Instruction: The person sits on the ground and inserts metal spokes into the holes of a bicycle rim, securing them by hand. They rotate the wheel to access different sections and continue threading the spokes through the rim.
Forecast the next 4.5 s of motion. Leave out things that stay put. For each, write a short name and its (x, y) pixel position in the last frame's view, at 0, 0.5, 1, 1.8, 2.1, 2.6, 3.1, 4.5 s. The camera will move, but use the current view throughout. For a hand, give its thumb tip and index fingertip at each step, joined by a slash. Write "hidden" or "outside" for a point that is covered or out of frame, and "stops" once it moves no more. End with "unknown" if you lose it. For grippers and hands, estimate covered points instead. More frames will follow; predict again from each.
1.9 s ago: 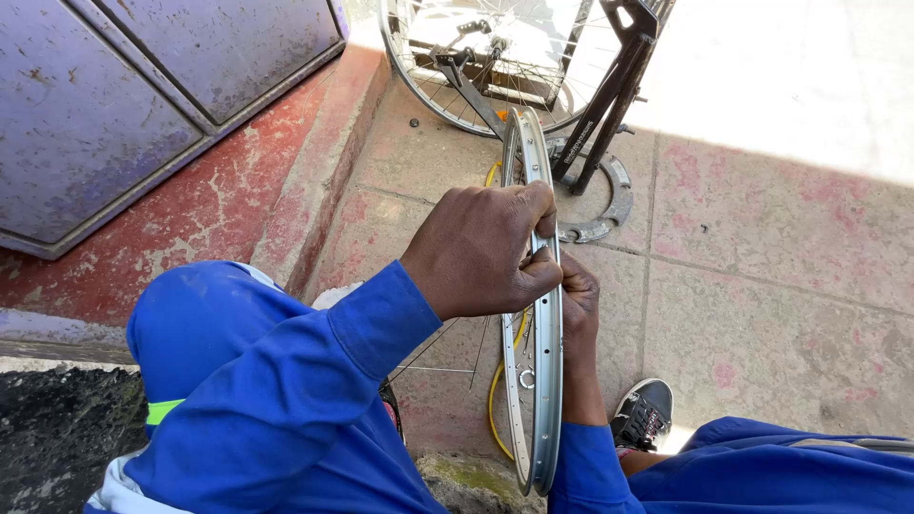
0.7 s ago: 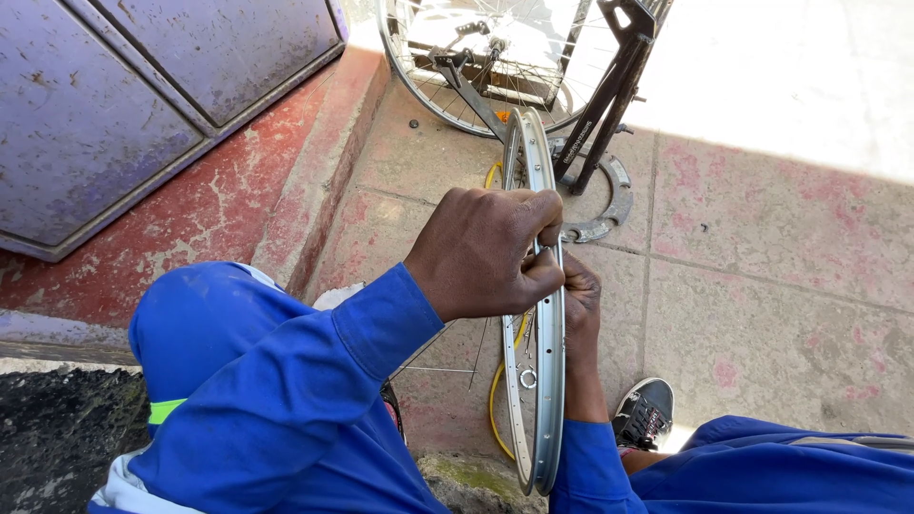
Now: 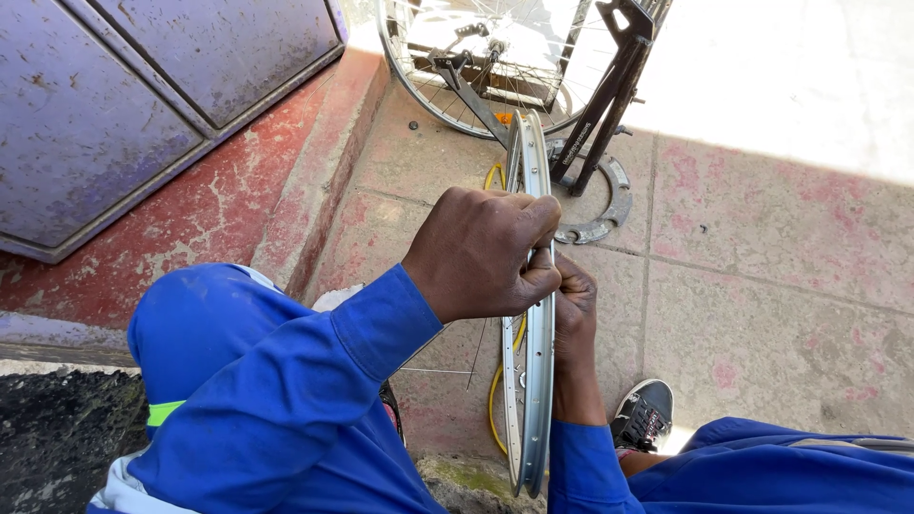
left hand: (541, 242)/(534, 244) (541, 235)/(529, 239) (545, 216)/(528, 218) (478, 323)/(478, 321) (473, 325)/(475, 319) (521, 196)/(529, 195) (531, 202)/(529, 218) (532, 227)/(520, 229)
right hand: (542, 267)/(520, 271) (545, 270)/(522, 274) (546, 269)/(521, 271) (549, 265)/(525, 271) (553, 267)/(527, 267) (556, 267)/(519, 269) (537, 267)/(513, 263) (518, 256)/(506, 244)

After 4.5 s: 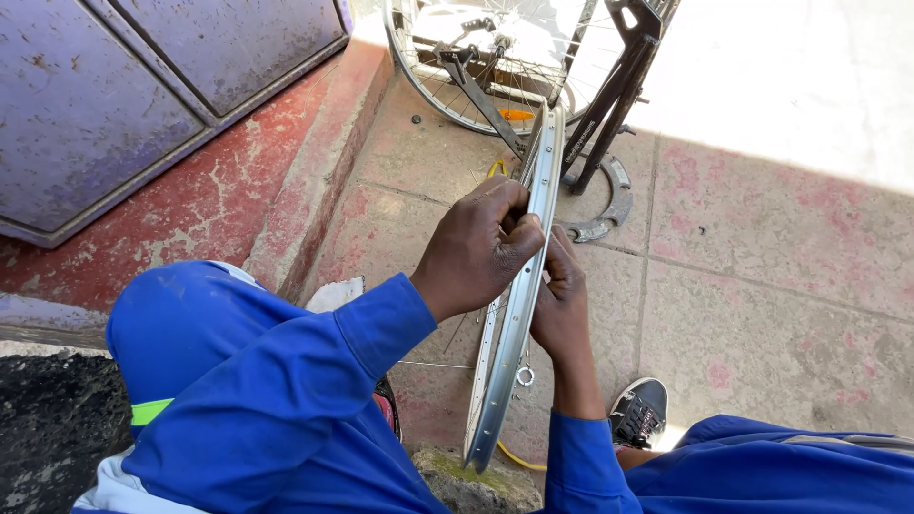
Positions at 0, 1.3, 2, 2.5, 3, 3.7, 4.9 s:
left hand: (536, 221)/(523, 224) (540, 259)/(543, 243) (519, 215)/(532, 208) (532, 236)/(533, 243) (535, 237)/(523, 247) (535, 236)/(533, 232) (542, 236)/(529, 240)
right hand: (520, 251)/(510, 239) (537, 254)/(527, 287) (539, 253)/(519, 265) (533, 248)/(525, 247) (525, 248)/(522, 249) (517, 253)/(522, 261) (521, 252)/(511, 269)

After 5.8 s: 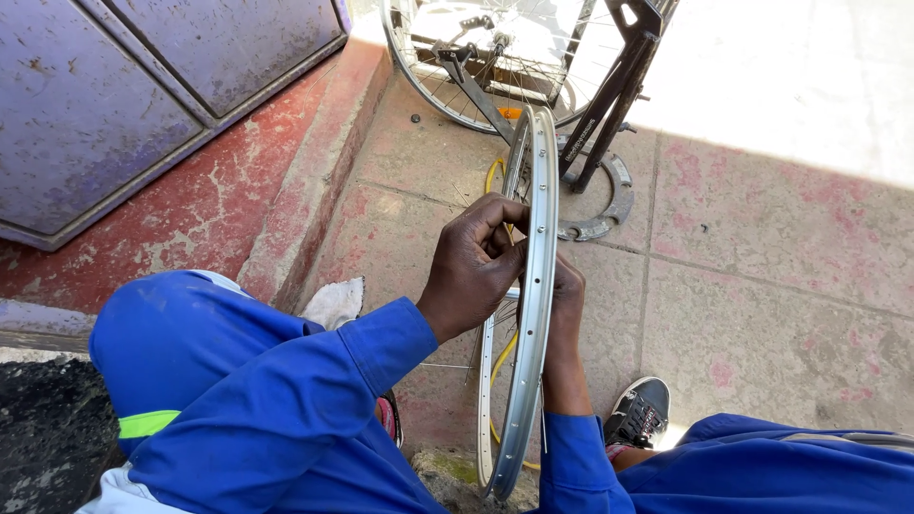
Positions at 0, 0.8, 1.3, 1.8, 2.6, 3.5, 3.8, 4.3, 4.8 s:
left hand: (539, 235)/(529, 234) (524, 240)/(534, 215) (522, 241)/(512, 242) (527, 234)/(541, 219) (542, 276)/(545, 251) (532, 277)/(546, 290) (547, 333)/(558, 271) (554, 333)/(555, 276) (550, 290)/(540, 287)
right hand: (513, 269)/(523, 293) (507, 259)/(498, 267) (521, 253)/(512, 268) (538, 249)/(523, 255) (558, 234)/(558, 220) (568, 278)/(554, 269) (560, 267)/(553, 268) (549, 276)/(566, 274) (560, 270)/(562, 261)

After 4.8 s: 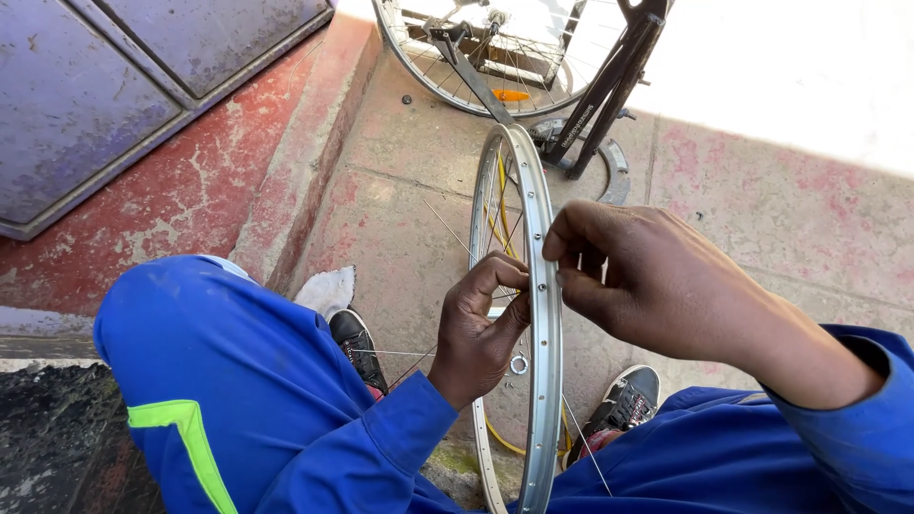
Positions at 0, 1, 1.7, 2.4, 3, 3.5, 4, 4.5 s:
left hand: (546, 301)/(535, 297) (547, 302)/(513, 310) (540, 293)/(515, 289) (532, 296)/(520, 291) (534, 294)/(514, 297) (539, 293)/(504, 302) (538, 298)/(518, 291) (542, 297)/(528, 280)
right hand: (557, 282)/(559, 273) (550, 293)/(547, 280) (554, 285)/(538, 266) (547, 290)/(537, 271) (545, 292)/(535, 269) (545, 295)/(538, 267) (554, 300)/(546, 291) (544, 296)/(557, 289)

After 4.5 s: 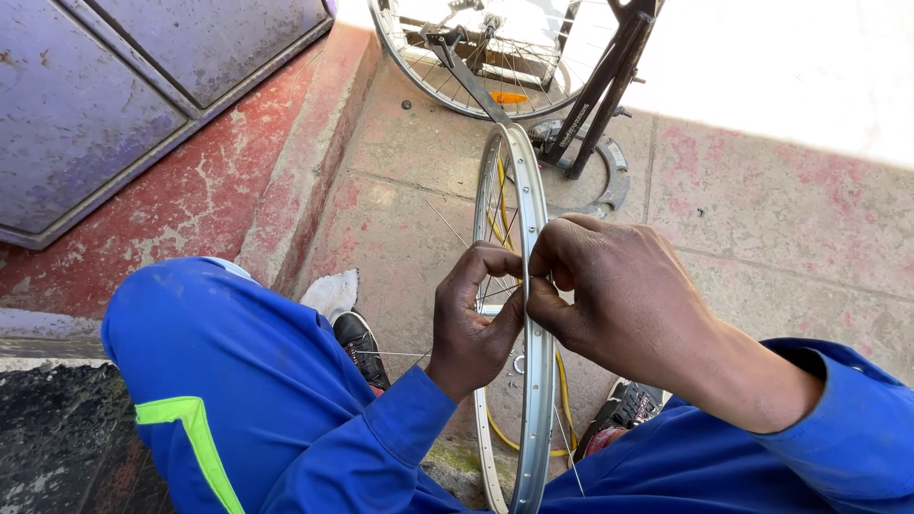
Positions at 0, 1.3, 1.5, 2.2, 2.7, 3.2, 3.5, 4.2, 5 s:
left hand: (536, 293)/(522, 276) (558, 363)/(566, 283) (560, 365)/(561, 309) (570, 364)/(563, 298) (567, 359)/(555, 291) (567, 360)/(558, 290) (569, 356)/(556, 292) (571, 357)/(553, 290) (567, 353)/(549, 287)
right hand: (537, 292)/(551, 285) (539, 297)/(551, 291) (539, 301)/(564, 293) (543, 295)/(571, 290) (550, 292)/(561, 288) (551, 288)/(576, 293) (552, 293)/(568, 287) (546, 287)/(570, 287) (552, 292)/(561, 286)

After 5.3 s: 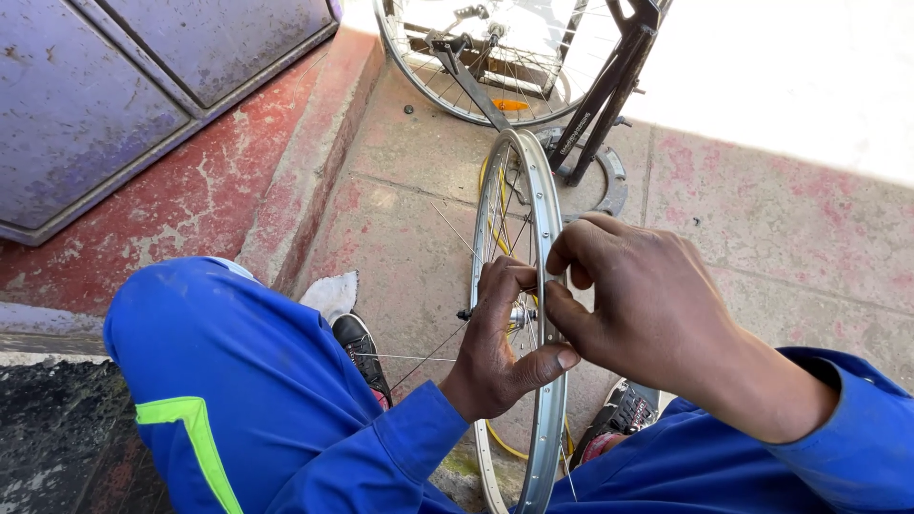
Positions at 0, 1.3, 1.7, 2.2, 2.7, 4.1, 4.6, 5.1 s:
right hand: (560, 289)/(568, 283) (563, 296)/(573, 294) (562, 297)/(566, 290) (559, 289)/(572, 287) (589, 292)/(565, 286) (555, 289)/(570, 283) (556, 291)/(563, 294) (561, 297)/(567, 292)

